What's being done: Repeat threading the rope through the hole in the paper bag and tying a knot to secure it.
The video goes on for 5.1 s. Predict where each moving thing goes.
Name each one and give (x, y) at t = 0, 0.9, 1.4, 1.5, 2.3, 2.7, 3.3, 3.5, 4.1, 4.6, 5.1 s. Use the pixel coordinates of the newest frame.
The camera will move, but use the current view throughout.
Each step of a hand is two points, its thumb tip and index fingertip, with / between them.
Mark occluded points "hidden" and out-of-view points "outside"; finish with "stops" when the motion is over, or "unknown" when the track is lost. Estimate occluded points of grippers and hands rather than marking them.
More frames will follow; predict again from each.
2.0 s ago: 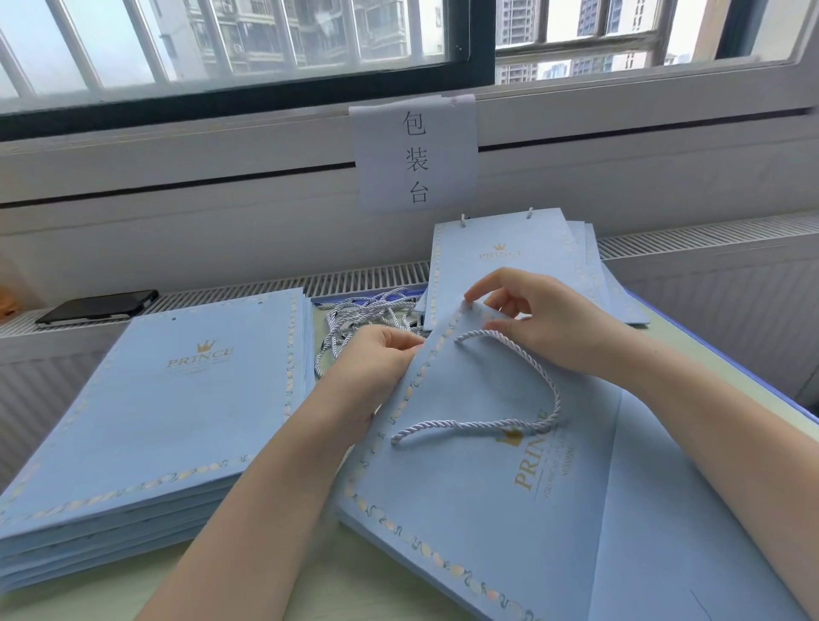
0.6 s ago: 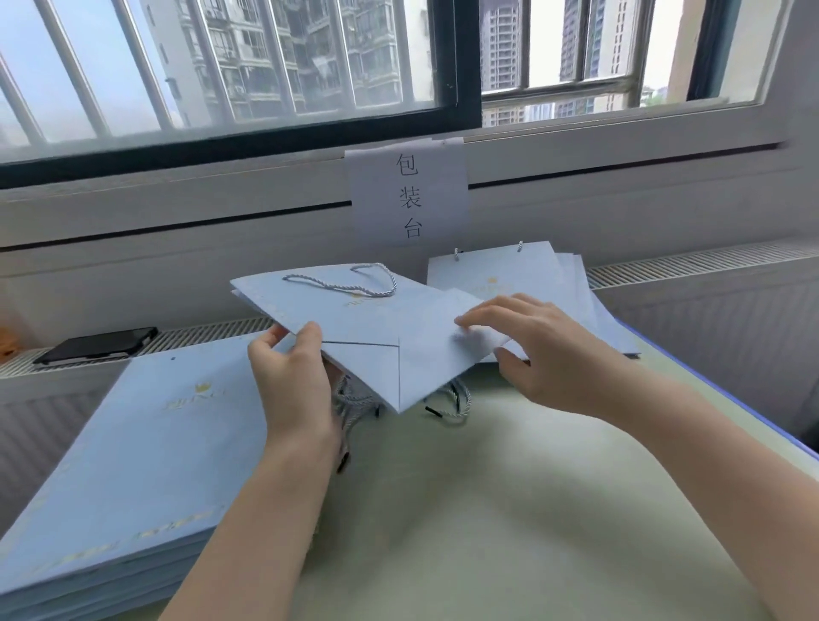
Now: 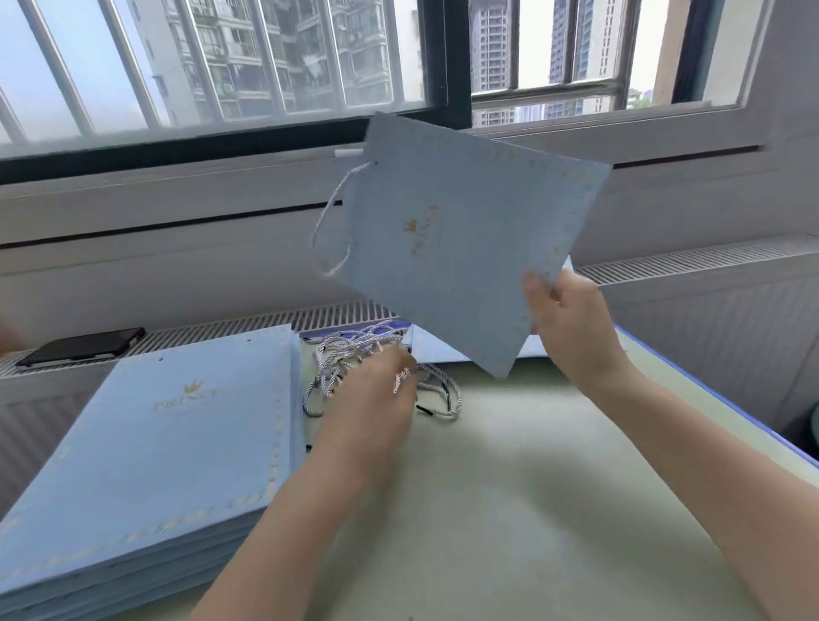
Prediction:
light blue paper bag with rope handles: (463, 237) (467, 300) stops
light blue PRINCE paper bag: (166, 438) (166, 438) (166, 438) (166, 438) (166, 438) (166, 438) (178, 445) (202, 450) (258, 439) (302, 425) (409, 414)
twisted silver rope with black tips: (402, 376) (397, 383) (409, 364) (407, 357) (447, 386) (456, 393) (459, 400) (458, 405) (458, 483) (470, 468) (507, 448)
left hand: (405, 367)/(413, 354) (380, 376)/(382, 375) (384, 319)/(385, 317) (381, 314)/(378, 312) (284, 413)/(280, 381) (279, 412)/(284, 400) (295, 406)/(292, 400) (294, 392)/(303, 391) (361, 367)/(360, 370) (251, 348)/(252, 354) (267, 349)/(269, 358)
right hand: (524, 268)/(519, 304) (495, 342)/(486, 339) (410, 390)/(409, 398) (417, 370)/(405, 360) (442, 345)/(429, 365) (438, 353)/(424, 372) (435, 367)/(424, 386) (436, 368)/(425, 386) (383, 434)/(356, 431) (411, 410)/(402, 411) (486, 359)/(499, 373)

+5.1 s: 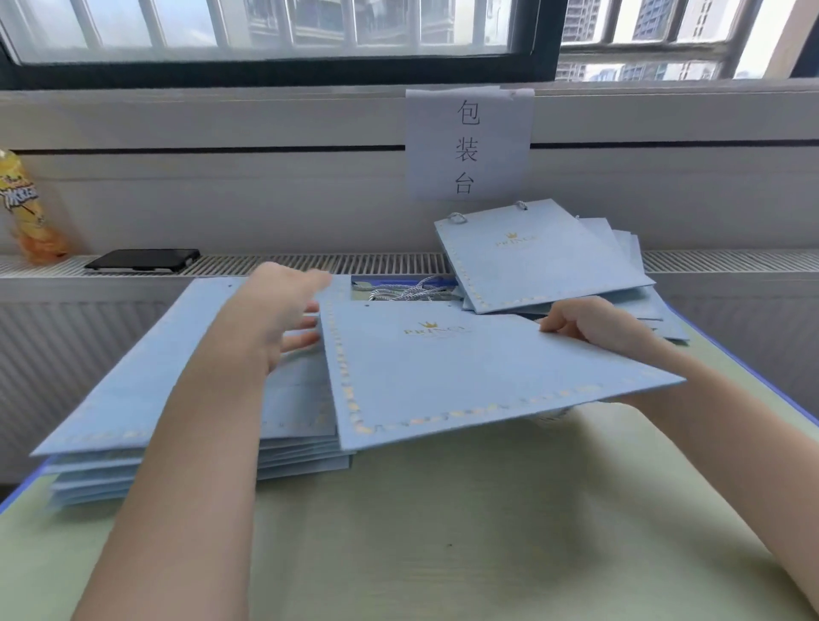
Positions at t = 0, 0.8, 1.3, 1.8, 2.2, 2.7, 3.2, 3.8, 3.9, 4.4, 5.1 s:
light blue PRINCE paper bag: (463, 362) (402, 411) (406, 342) (548, 402) (605, 452) (606, 465) (610, 466) (615, 463) (614, 462) (620, 462) (609, 462)
twisted silver rope with black tips: (553, 414) (592, 387) (597, 338) (614, 318) (664, 343) (630, 341) (627, 338) (636, 333) (640, 334) (503, 319) (630, 331)
left hand: (330, 279)/(331, 288) (301, 261)/(301, 259) (272, 235)/(290, 234) (406, 284)/(402, 258) (477, 334)/(450, 302) (459, 319)/(455, 312) (469, 302)/(468, 295) (480, 298)/(478, 292) (479, 297)/(479, 291) (487, 300)/(487, 288) (491, 328)/(503, 319)
right hand: (543, 324)/(559, 338) (558, 327)/(521, 303) (595, 250)/(575, 239) (580, 241)/(564, 246) (518, 298)/(517, 300) (503, 323)/(490, 325) (490, 326)/(482, 323) (494, 319)/(490, 317) (492, 323)/(492, 314) (495, 326)/(499, 273) (481, 340)/(476, 300)

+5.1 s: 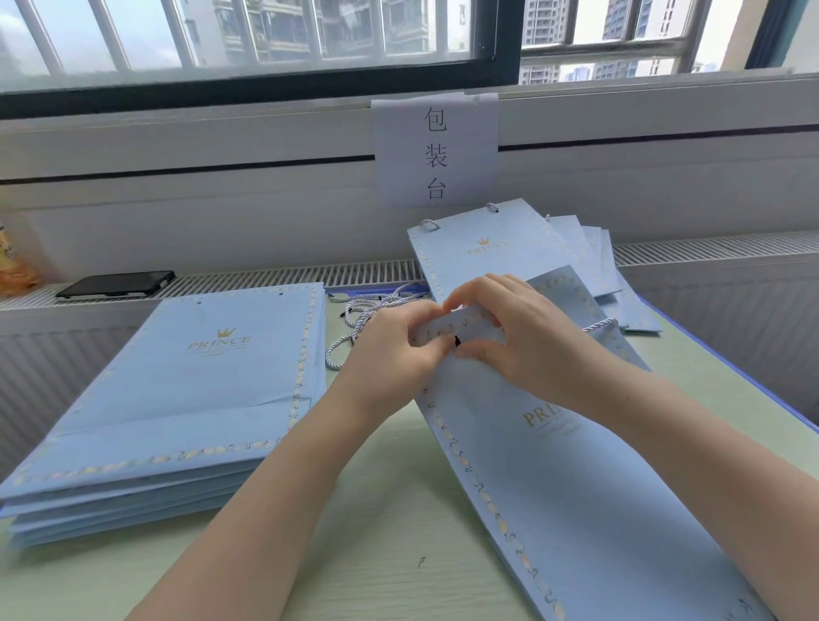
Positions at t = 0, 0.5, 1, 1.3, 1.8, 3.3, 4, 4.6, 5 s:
light blue PRINCE paper bag: (576, 461) (575, 463) (573, 461) (574, 464) (573, 465) (579, 479) stops
twisted silver rope with black tips: (592, 328) (592, 330) (584, 322) (581, 330) (580, 328) (513, 309) (503, 329) (491, 345) (490, 342)
left hand: (456, 334)/(470, 323) (449, 338)/(471, 325) (428, 337)/(443, 322) (463, 348)/(449, 337) (436, 359)/(434, 345) (496, 374)/(450, 335) (488, 372)/(457, 326) (492, 368)/(449, 330) (474, 341)/(454, 325)
right hand: (450, 346)/(443, 306) (446, 337)/(443, 308) (454, 350)/(453, 318) (456, 346)/(455, 344) (455, 355)/(451, 352) (503, 283)/(535, 297) (517, 313)/(495, 314) (505, 327)/(486, 325) (488, 314)/(487, 296)

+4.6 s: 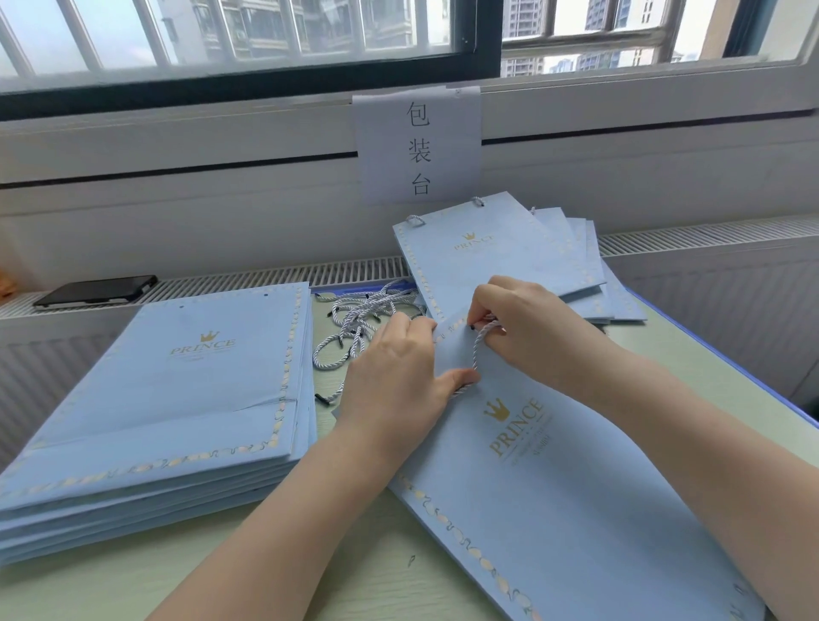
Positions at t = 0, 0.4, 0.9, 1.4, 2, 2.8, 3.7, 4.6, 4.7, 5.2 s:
light blue PRINCE paper bag: (566, 474) (567, 468) (561, 490) (562, 491) (572, 442) (435, 325) (505, 199) (489, 329) stops
twisted silver rope with black tips: (479, 339) (477, 336) (456, 383) (460, 383) (489, 311) (422, 257) hidden hidden hidden hidden
twisted silver rope with black tips: hidden hidden hidden hidden hidden hidden (404, 345) (412, 290) (432, 304) (485, 271)
left hand: (479, 363)/(436, 327) (460, 336)/(440, 321) (426, 351)/(448, 348) (416, 371)/(433, 368) (396, 292)/(396, 330) (276, 262)/(281, 268) (401, 336)/(399, 320) (406, 285)/(416, 280) (432, 297)/(442, 291) (411, 299)/(412, 319)
right hand: (492, 322)/(472, 320) (474, 308)/(473, 291) (438, 336)/(434, 297) (448, 330)/(432, 302) (540, 240)/(535, 243) (576, 275)/(515, 268) (542, 210)/(530, 248) (462, 297)/(458, 276) (430, 336)/(427, 323) (584, 217)/(548, 238)

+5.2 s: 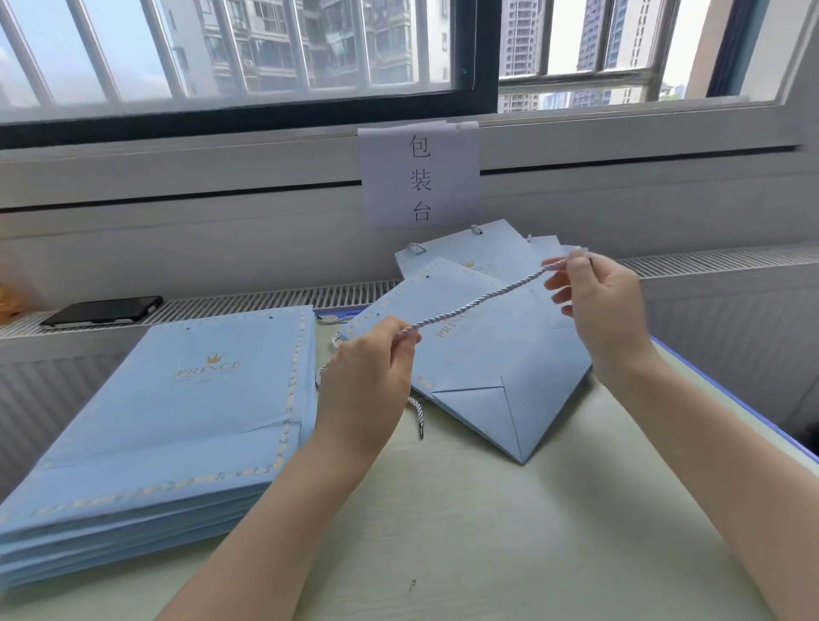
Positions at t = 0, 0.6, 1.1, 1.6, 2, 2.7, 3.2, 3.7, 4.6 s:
light blue PRINCE paper bag: (484, 352) (492, 395) (520, 426) (543, 461) (547, 475) (533, 480) (537, 478) (534, 485) (536, 495)
twisted silver rope with black tips: (484, 298) (492, 366) (533, 392) (525, 418) (526, 441) (515, 448) (517, 442) (522, 439) (521, 446)
left hand: (413, 325)/(414, 344) (384, 348)/(376, 357) (404, 351)/(392, 326) (395, 339)/(371, 327) (410, 348)/(395, 332) (400, 337)/(394, 337) (403, 324)/(400, 332) (414, 318)/(409, 330) (439, 363)/(432, 360)
right hand: (577, 249)/(543, 268) (592, 321)/(596, 339) (533, 272)/(526, 296) (558, 306)/(571, 329) (450, 333)/(448, 338) (431, 350)/(425, 354) (429, 352)/(423, 351) (432, 349)/(434, 325) (442, 345)/(422, 334)

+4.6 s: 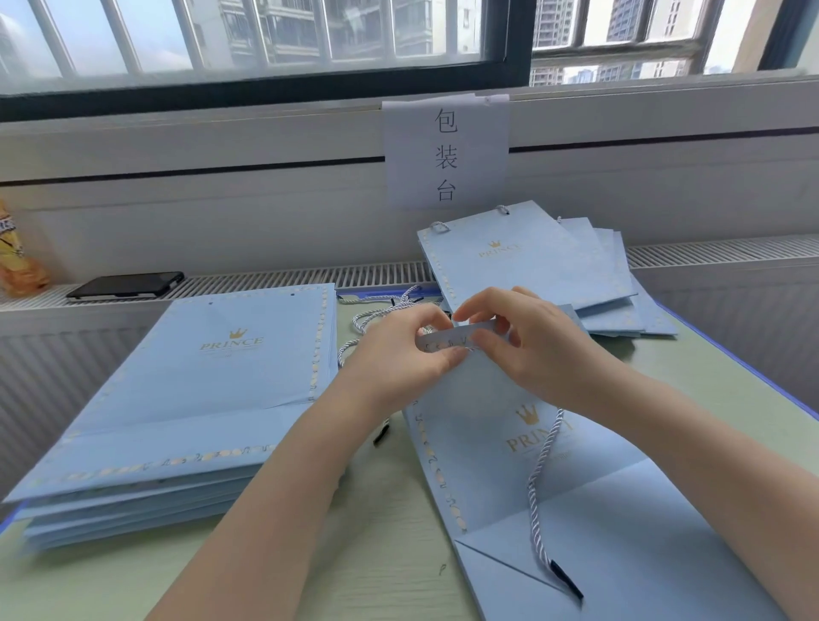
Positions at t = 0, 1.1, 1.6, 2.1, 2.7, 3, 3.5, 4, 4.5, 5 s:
light blue PRINCE paper bag: (576, 484) (580, 479) (589, 470) (600, 499) (589, 505) (590, 499) (593, 493) (586, 499) (584, 481) (584, 481)
twisted silver rope with black tips: (554, 433) (541, 435) (545, 289) (546, 322) (559, 380) (563, 389) (569, 380) (561, 390) (559, 404) (557, 372)
left hand: (469, 345)/(462, 340) (421, 315)/(434, 299) (441, 354)/(429, 310) (448, 320)/(422, 359) (482, 357)/(458, 347) (478, 339)/(459, 327) (485, 338)/(466, 325) (485, 299)/(508, 307) (507, 326)/(512, 332) (510, 311)/(498, 333)
right hand: (472, 326)/(452, 314) (466, 340)/(463, 337) (552, 278)/(543, 278) (566, 270)/(556, 297) (529, 326)/(523, 329) (522, 330)/(514, 330) (519, 319)/(511, 297) (509, 314)/(516, 276) (508, 320)/(515, 286) (521, 307)/(524, 300)

